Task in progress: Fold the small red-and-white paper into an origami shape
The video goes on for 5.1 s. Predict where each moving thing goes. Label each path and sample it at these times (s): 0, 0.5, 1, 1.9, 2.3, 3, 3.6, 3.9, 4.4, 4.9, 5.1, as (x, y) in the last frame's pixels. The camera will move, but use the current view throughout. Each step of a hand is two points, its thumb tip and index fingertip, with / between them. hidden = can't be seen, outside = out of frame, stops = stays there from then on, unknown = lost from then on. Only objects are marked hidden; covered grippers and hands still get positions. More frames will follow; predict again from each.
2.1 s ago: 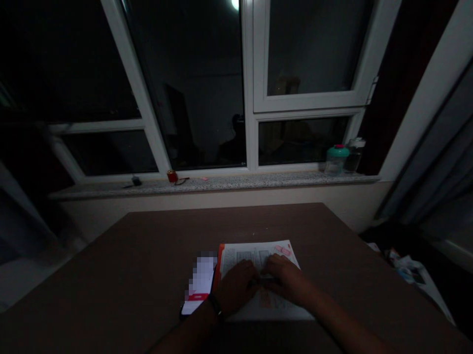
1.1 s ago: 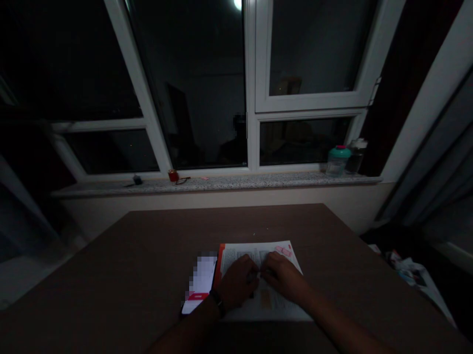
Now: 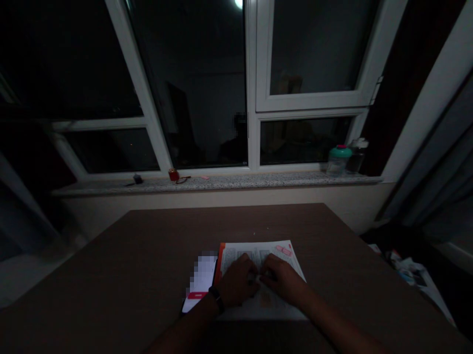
small red-and-white folded paper: (259, 277) (259, 275) (259, 274) (259, 272) (260, 278) (260, 273) (261, 262) (260, 263) stops
left hand: (253, 285)/(255, 276) (255, 283)/(258, 274) (258, 273)/(255, 276) (256, 282)/(258, 270) (257, 281)/(260, 273) (256, 279)/(261, 275) (255, 278)/(256, 279) (253, 276)/(254, 277) (254, 277)/(257, 260) (253, 276)/(259, 260) (253, 276)/(257, 255)
right hand: (265, 279)/(265, 277) (266, 280)/(264, 279) (266, 277)/(262, 273) (266, 275)/(265, 276) (266, 273)/(265, 274) (268, 279)/(263, 274) (270, 276)/(265, 271) (269, 272)/(265, 265) (267, 271)/(262, 265) (269, 269)/(265, 269) (268, 267)/(266, 271)

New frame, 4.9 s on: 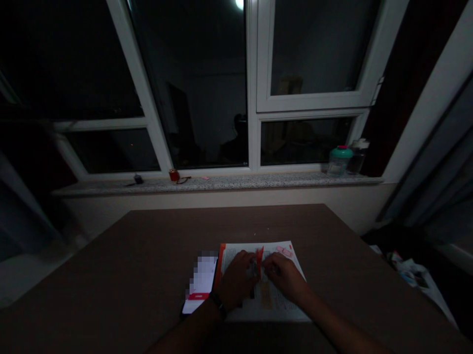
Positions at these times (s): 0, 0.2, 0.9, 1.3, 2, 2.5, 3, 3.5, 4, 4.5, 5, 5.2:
left hand: (254, 277)/(259, 261) (253, 277)/(258, 255) (256, 275)/(258, 271) (253, 273)/(257, 275) (253, 273)/(257, 276) (254, 275)/(257, 276) (256, 279)/(259, 277) (254, 279)/(259, 282) (254, 282)/(262, 280) (256, 283)/(263, 272) (259, 281)/(263, 276) (257, 274)/(256, 272)
right hand: (270, 270)/(266, 270) (269, 268)/(267, 271) (267, 270)/(268, 276) (267, 271)/(267, 277) (268, 276)/(269, 283) (271, 279)/(267, 283) (273, 281)/(264, 284) (275, 282)/(267, 288) (276, 272)/(270, 277) (271, 271)/(265, 268) (270, 270)/(262, 272) (269, 274)/(261, 280)

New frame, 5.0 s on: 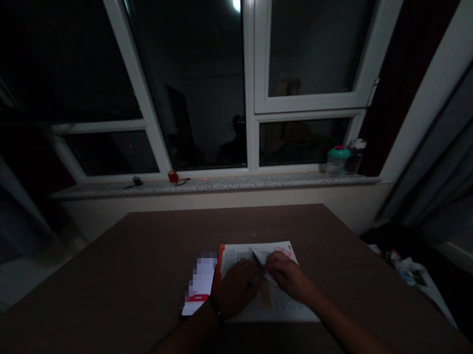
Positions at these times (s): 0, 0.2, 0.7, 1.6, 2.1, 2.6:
left hand: (259, 282)/(262, 277) (256, 275)/(255, 273) (255, 277)/(257, 261) (255, 276)/(255, 261) (252, 277)/(259, 265) (252, 279)/(256, 250)
right hand: (270, 270)/(262, 272) (268, 275)/(260, 281) (268, 264)/(265, 268) (267, 272)/(265, 263) (268, 276)/(265, 262) (269, 277)/(268, 270)

